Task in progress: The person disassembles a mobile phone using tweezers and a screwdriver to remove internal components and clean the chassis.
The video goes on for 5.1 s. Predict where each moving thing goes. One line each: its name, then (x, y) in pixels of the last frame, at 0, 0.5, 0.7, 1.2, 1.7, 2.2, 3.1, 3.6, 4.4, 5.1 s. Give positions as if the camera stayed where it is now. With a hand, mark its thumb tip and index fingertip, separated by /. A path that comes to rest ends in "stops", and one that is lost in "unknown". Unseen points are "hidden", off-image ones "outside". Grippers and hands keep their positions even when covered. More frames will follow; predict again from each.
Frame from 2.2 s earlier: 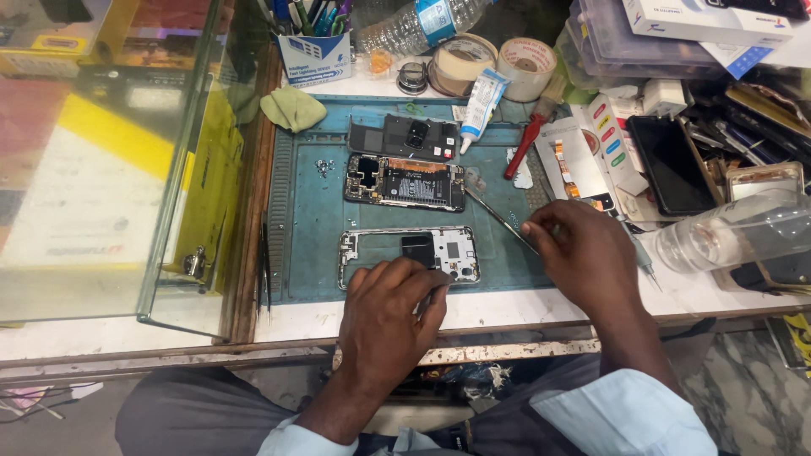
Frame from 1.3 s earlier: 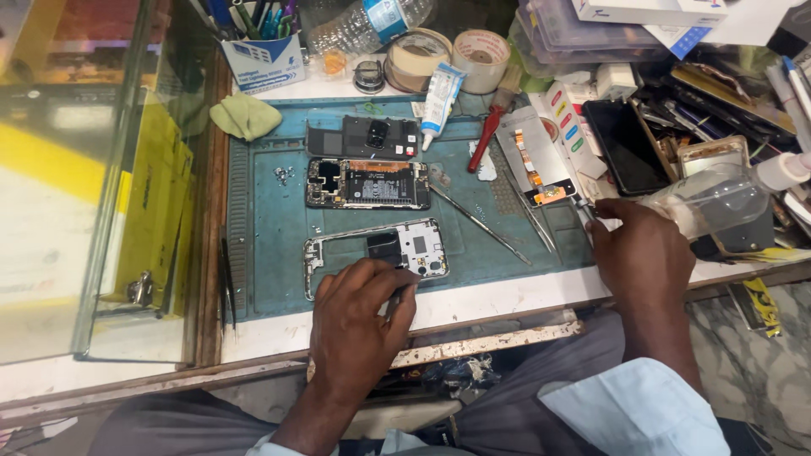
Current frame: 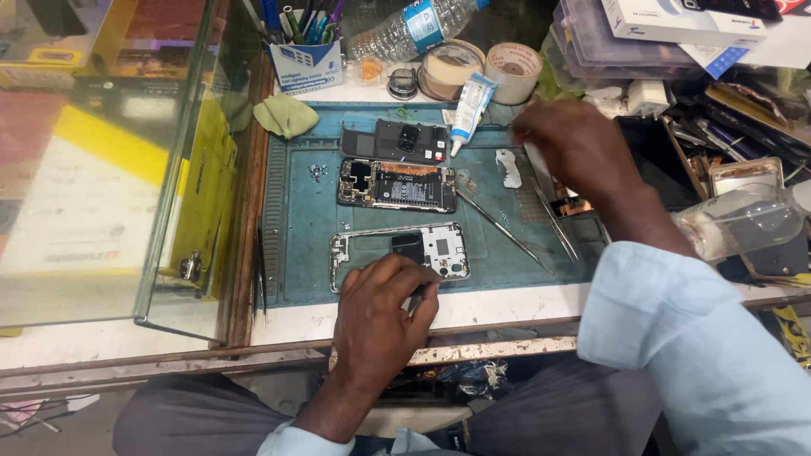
red-handled paintbrush: (543, 205) (569, 307) (543, 313) (532, 309) (530, 308) (526, 303) (533, 305) (538, 311) (515, 269) (511, 265)
left hand: (433, 293)/(433, 282) (442, 297)/(438, 287) (441, 298)/(436, 288) (437, 304)/(436, 291) (434, 311)/(441, 292) (434, 306)/(440, 290) (432, 311)/(441, 292) (430, 294)/(433, 284) (424, 271)/(431, 264) (421, 272)/(431, 264)
right hand: (528, 132)/(516, 125) (491, 312)/(482, 286) (463, 316)/(464, 275) (456, 308)/(457, 289) (452, 308)/(458, 295) (451, 306)/(456, 292) (462, 316)/(461, 298) (466, 309)/(470, 290) (457, 284)/(449, 272) (445, 279)/(449, 263)

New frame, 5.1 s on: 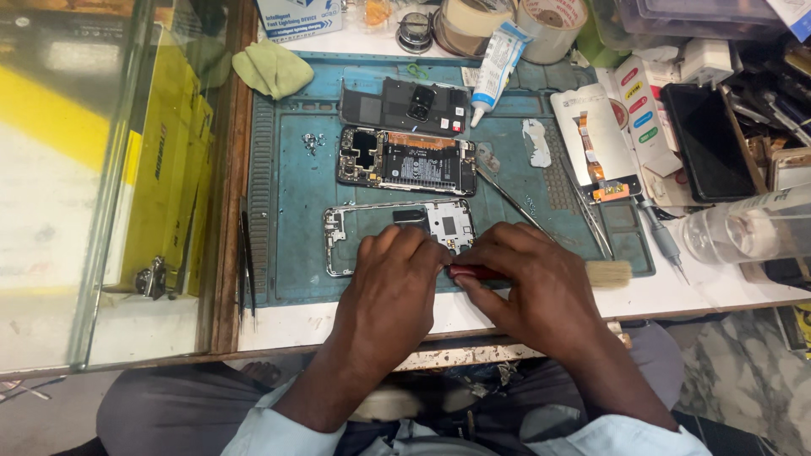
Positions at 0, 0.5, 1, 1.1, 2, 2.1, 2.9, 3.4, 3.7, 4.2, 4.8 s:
red-handled paintbrush: (540, 271) (539, 271) (544, 280) (545, 282) (532, 272) (532, 267) (530, 262) (662, 121) (633, 117) (650, 147) (650, 147)
silver metal tweezers: (589, 217) (589, 217) (589, 217) (589, 217) (589, 217) (589, 217) (589, 217) (589, 217) (589, 217) (545, 241) (490, 271)
right hand: (459, 281)/(464, 262) (461, 283)/(462, 266) (472, 283)/(467, 267) (472, 282)/(470, 266) (463, 285)/(455, 268) (462, 281)/(464, 269) (467, 277)/(464, 267) (611, 107)/(616, 89) (611, 88)/(618, 59) (601, 185)/(595, 173) (477, 277)/(481, 265)

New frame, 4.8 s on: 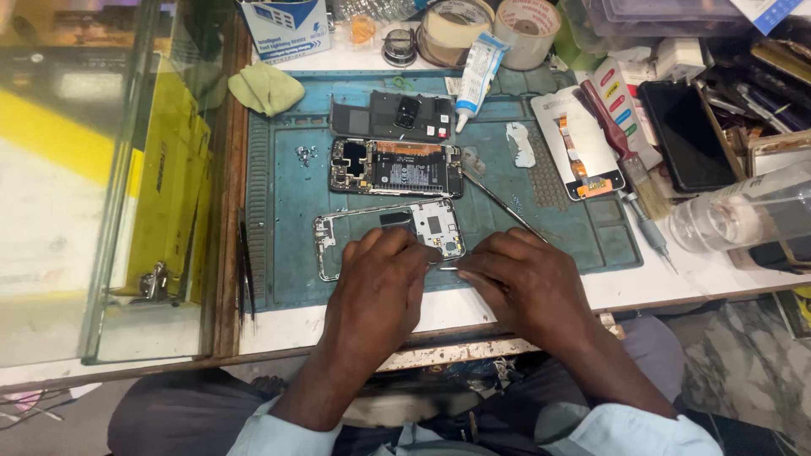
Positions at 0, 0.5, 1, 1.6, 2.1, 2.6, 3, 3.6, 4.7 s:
silver phone midframe: (389, 239) (388, 241) (385, 237) (384, 237) (386, 241) (384, 239) (386, 240) (387, 240) (399, 267)
silver metal tweezers: (476, 270) (470, 271) (469, 272) (457, 268) (454, 269) (452, 267) (452, 268) (465, 270) (503, 283)
left hand: (422, 270)/(435, 260) (423, 268)/(429, 260) (408, 271)/(428, 259) (404, 276)/(429, 256) (403, 281)/(430, 261) (405, 283)/(431, 260) (407, 280)/(433, 258) (414, 278)/(429, 257) (429, 293)/(421, 280)

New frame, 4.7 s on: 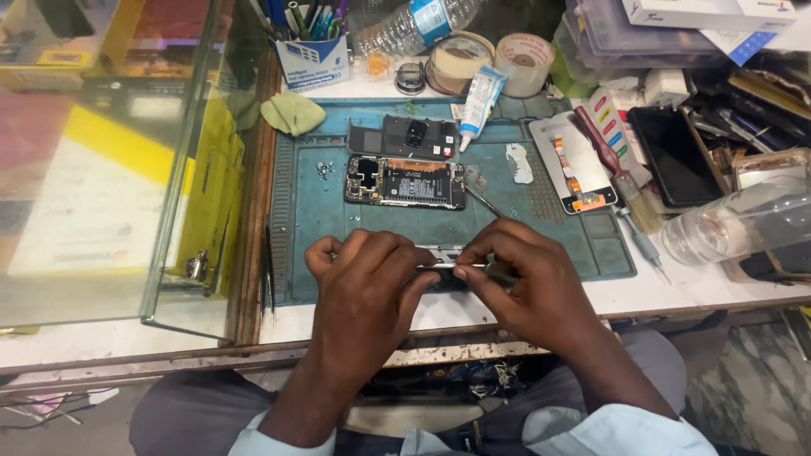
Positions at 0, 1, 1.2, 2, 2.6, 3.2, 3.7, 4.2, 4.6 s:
silver phone midframe: (408, 257) (409, 247) (409, 248) (416, 253) (416, 255) (427, 249) (432, 258) (429, 272) (431, 282)
silver metal tweezers: (499, 274) (479, 285) (479, 286) (499, 283) hidden hidden (508, 374) (508, 383) (506, 383)
left hand: (433, 279)/(426, 267) (424, 255)/(430, 249) (426, 252)/(429, 247) (454, 287)/(449, 278) (461, 297)/(449, 287) (456, 339)/(437, 328) (436, 300)/(450, 296) stops
right hand: (459, 276)/(470, 263) (456, 261)/(457, 250) (456, 259)/(456, 250) (476, 291)/(477, 274) (473, 300)/(476, 287) (482, 301)/(489, 284) (470, 324)/(477, 306) stops

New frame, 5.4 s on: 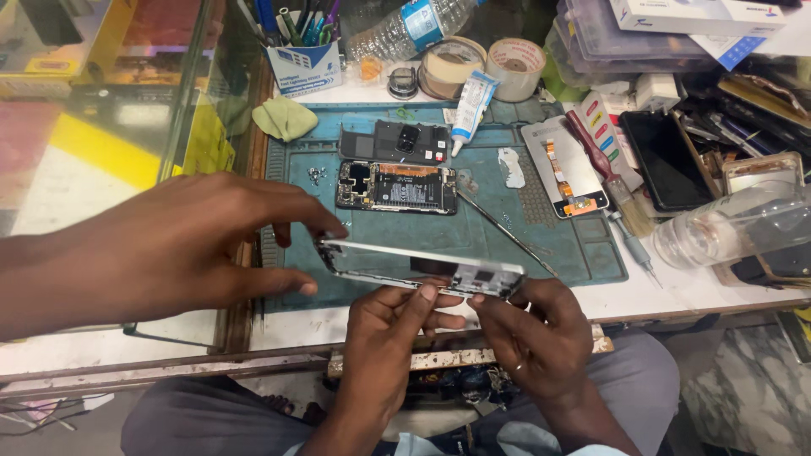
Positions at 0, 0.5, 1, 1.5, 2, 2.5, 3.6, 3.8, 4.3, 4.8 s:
silver phone midframe: (421, 269) (426, 250) (414, 264) (411, 272) stops
left hand: (427, 289)/(447, 289) (429, 287)/(450, 291) (436, 307)/(431, 268) (436, 301)/(437, 284) (438, 302)/(439, 287) stops
right hand: (479, 309)/(484, 297) (488, 302)/(491, 288) (471, 300)/(479, 288) (464, 299)/(473, 293) (456, 307)/(463, 296) stops

